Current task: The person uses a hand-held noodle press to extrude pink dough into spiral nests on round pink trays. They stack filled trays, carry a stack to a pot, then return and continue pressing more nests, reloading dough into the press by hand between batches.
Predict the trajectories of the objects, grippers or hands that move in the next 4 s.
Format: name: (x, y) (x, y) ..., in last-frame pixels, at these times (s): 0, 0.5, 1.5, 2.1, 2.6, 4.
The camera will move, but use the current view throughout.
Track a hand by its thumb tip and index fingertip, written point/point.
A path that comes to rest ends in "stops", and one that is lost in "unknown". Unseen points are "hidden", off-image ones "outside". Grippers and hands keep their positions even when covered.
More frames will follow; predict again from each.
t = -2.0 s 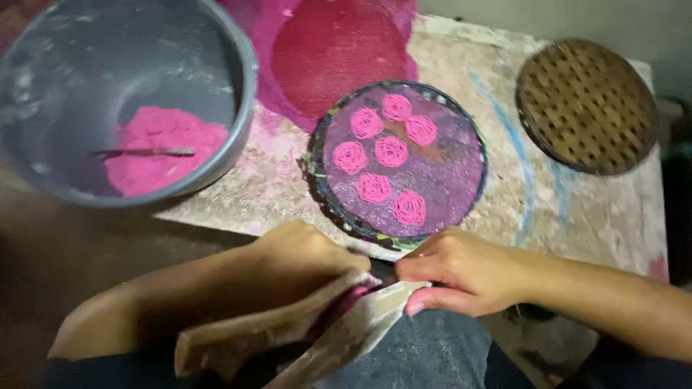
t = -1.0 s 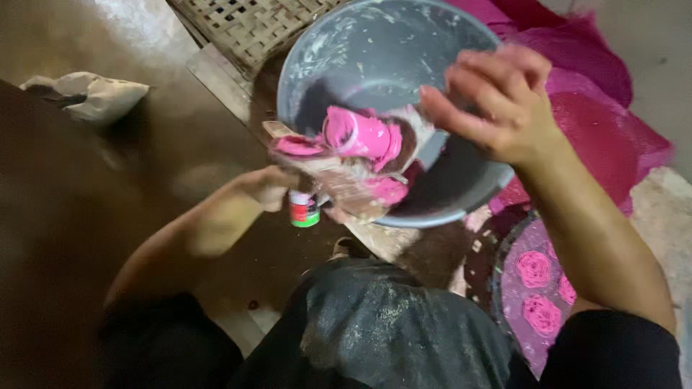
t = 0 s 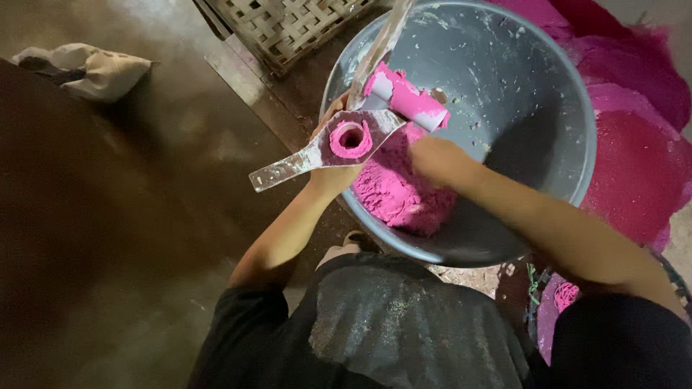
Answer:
wooden hand-held noodle press: (362, 121) (366, 104) (382, 85) (403, 114) (395, 135) (423, 213)
thin wooden spatula: hidden (467, 188) (418, 172) (464, 164) (472, 162) hidden
left hand: (376, 135)/(365, 122) (378, 128)/(366, 77) (394, 116)/(377, 60) (392, 118)/(392, 71) (394, 157)/(401, 114) (438, 220)/(435, 193)
right hand: (420, 165)/(423, 164) (495, 196)/(477, 194) (440, 200)/(435, 162) (487, 178)/(471, 163) (525, 191)/(502, 162) (469, 240)/(478, 202)

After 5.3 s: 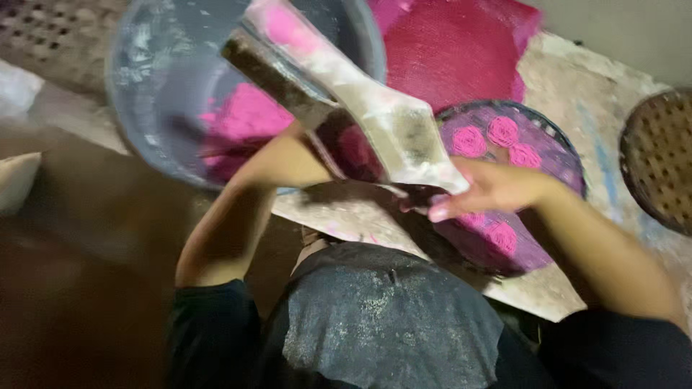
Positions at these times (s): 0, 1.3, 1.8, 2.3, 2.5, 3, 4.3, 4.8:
wooden hand-held noodle press: (373, 135) (569, 236) (528, 205) (529, 203) (541, 207) (534, 200) (598, 229) (597, 224)
left hand: (356, 173)/(363, 135) (500, 149)/(548, 135) (468, 127)/(490, 128) (474, 120)/(490, 125) (476, 128)/(497, 132) (474, 161)/(485, 179) (542, 129)/(558, 149) (549, 125)/(570, 145)
right hand: (436, 220)/(406, 182) (617, 268)/(551, 282) (572, 239)/(542, 270) (573, 235)/(545, 264) (581, 238)/(559, 267) (582, 236)/(548, 235) (632, 266)/(608, 295) (633, 263)/(609, 285)

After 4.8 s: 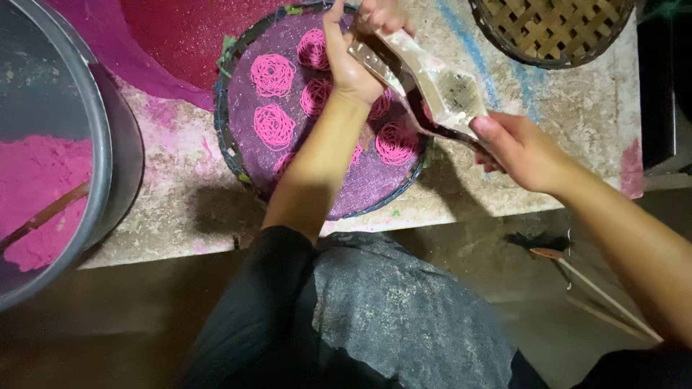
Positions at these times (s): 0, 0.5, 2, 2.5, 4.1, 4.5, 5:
wooden hand-held noodle press: (438, 95) (450, 83) (390, 127) (407, 112) (528, 123) (526, 107) (404, 88)
round red mesh sheet: (182, 32) (182, 32) (182, 32) (182, 32) outside (304, 85) (304, 104)
left hand: (341, 1)/(372, 15) (371, 103)/(379, 90) (280, 69)/(313, 84) (336, 131)/(343, 108) (267, 14)/(258, 6) (338, 169)/(349, 144) (258, 83)/(293, 40)
right hand: (482, 121)/(480, 150) (490, 120)/(476, 139) (437, 143)/(447, 159) (449, 144)/(441, 147) (542, 166)/(496, 156) (540, 153)/(491, 143) (448, 113)/(421, 141)

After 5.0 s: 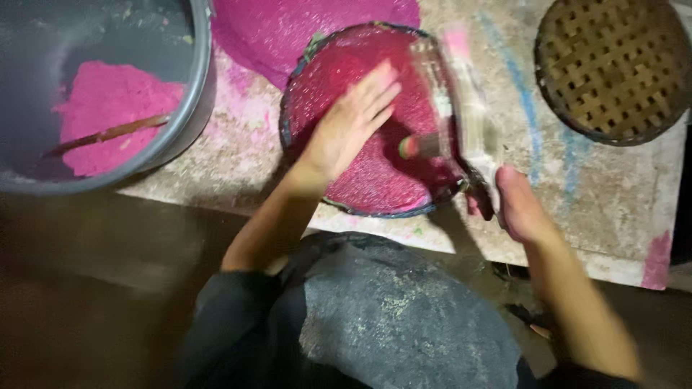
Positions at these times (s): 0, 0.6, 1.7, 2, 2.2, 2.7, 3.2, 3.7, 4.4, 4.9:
wooden hand-held noodle press: (465, 130) (336, 130) (352, 101) (357, 82) (327, 86) (195, 242) (71, 89) outside outside outside
thin wooden spatula: (110, 134) (110, 134) (110, 134) (110, 134) (110, 134) (110, 134) (118, 127) (125, 122) (146, 114) (29, 60)
left hand: (352, 87)/(387, 62) (234, 76)/(267, 94) (303, 84)/(336, 94) (303, 137)/(290, 104) (300, 143)/(287, 101) (203, 236)/(220, 204) (49, 143)/(72, 135) (29, 81)/(13, 70) (10, 70)/outside (30, 75)/outside
right hand: (502, 161)/(466, 182) (378, 144)/(389, 146) (389, 116)/(404, 124) (390, 106)/(399, 113) (368, 132)/(375, 115) (251, 227)/(261, 189) outside (193, 118)/(185, 102) (208, 125)/(206, 120) (160, 67)/(168, 73)

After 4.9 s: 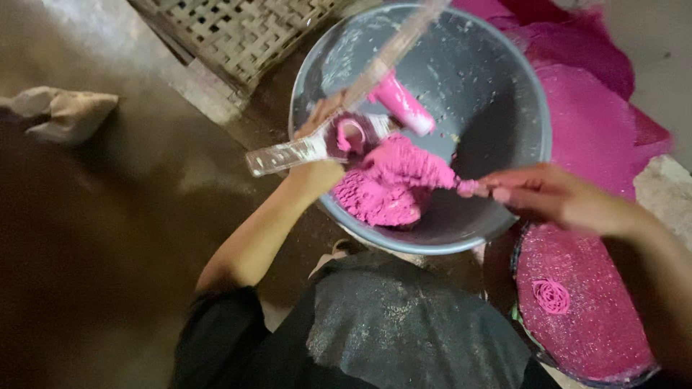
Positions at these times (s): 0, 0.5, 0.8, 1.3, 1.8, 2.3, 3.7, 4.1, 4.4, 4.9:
wooden hand-held noodle press: (359, 119) (367, 138) (374, 130) (377, 125) (379, 125) (372, 122) (353, 76) (338, 60) (419, 130) (379, 158)
thin wooden spatula: (460, 186) (428, 158) (446, 152) (456, 135) (447, 156) (455, 136) (398, 131) hidden hidden hidden
left hand: (366, 143)/(356, 109) (371, 161)/(373, 135) (376, 153)/(381, 112) (376, 156)/(383, 127) (377, 159)/(384, 112) (373, 153)/(379, 114) (365, 108)/(331, 58) (343, 113)/(345, 105) (387, 177)/(399, 159) (383, 186)/(395, 155)
right hand: (485, 199)/(464, 192) (459, 163)/(443, 149) (426, 157)/(419, 143) (449, 150)/(438, 142) (428, 163)/(421, 145) (453, 153)/(440, 139) (407, 148)/(402, 121) (400, 146)/(400, 100) (495, 82)/(499, 10) (418, 194)/(441, 137)

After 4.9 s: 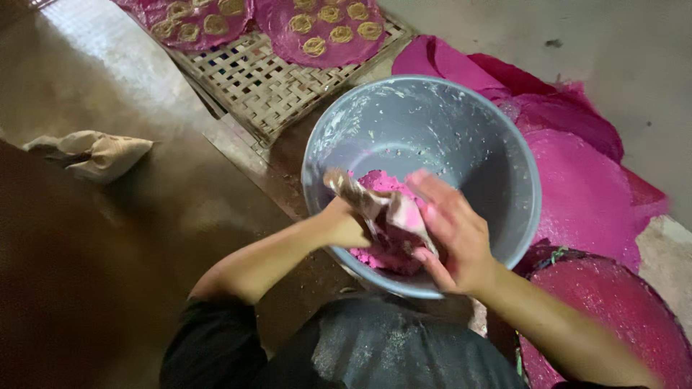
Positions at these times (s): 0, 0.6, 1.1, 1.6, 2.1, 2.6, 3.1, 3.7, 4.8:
wooden hand-held noodle press: (387, 214) (658, 333) outside outside outside outside outside outside outside
round dark-rimmed woven tray with mesh liner: (605, 326) (605, 326) (583, 356) outside stops
loose pink noodle nest: hidden hidden hidden hidden hidden outside outside outside (572, 373)
left hand: (391, 239)/(402, 211) (514, 294)/(523, 245) (493, 266)/(503, 258) (551, 310)/(580, 301) (584, 313)/(617, 312) (559, 281)/(589, 293) (575, 269)/(612, 294) (524, 378)/(540, 335) (524, 352)/(540, 342)
right hand: (421, 249)/(440, 200) outside/(607, 340) outside outside outside outside outside outside outside

